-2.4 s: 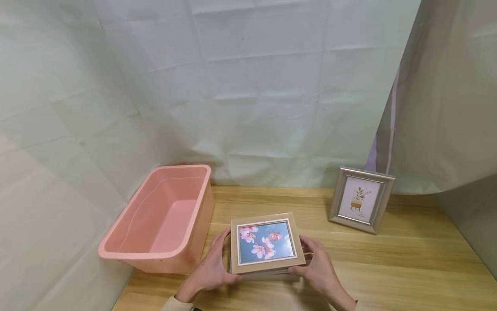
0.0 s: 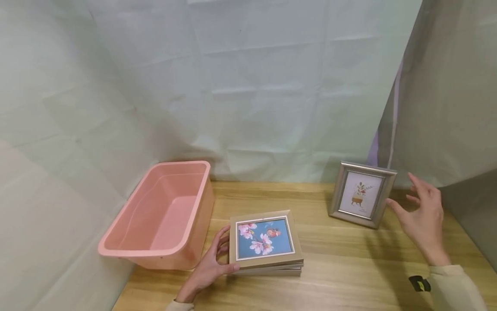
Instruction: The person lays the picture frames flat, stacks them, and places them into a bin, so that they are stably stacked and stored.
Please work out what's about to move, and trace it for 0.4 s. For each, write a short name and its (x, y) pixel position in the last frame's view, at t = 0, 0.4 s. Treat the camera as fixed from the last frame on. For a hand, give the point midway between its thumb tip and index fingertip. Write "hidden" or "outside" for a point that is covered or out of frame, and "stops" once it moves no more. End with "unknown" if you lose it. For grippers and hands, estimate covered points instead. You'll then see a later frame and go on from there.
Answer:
right hand: (390, 189) (386, 178)

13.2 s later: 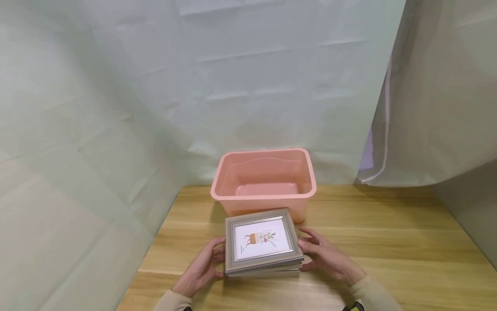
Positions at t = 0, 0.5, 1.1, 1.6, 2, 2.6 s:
silver picture frame with deer print: (262, 239) (264, 239) (267, 238) (267, 238) (269, 245) (271, 250)
stack of picture frames: (264, 274) (266, 274) (271, 276) (269, 275) (272, 284) (272, 296)

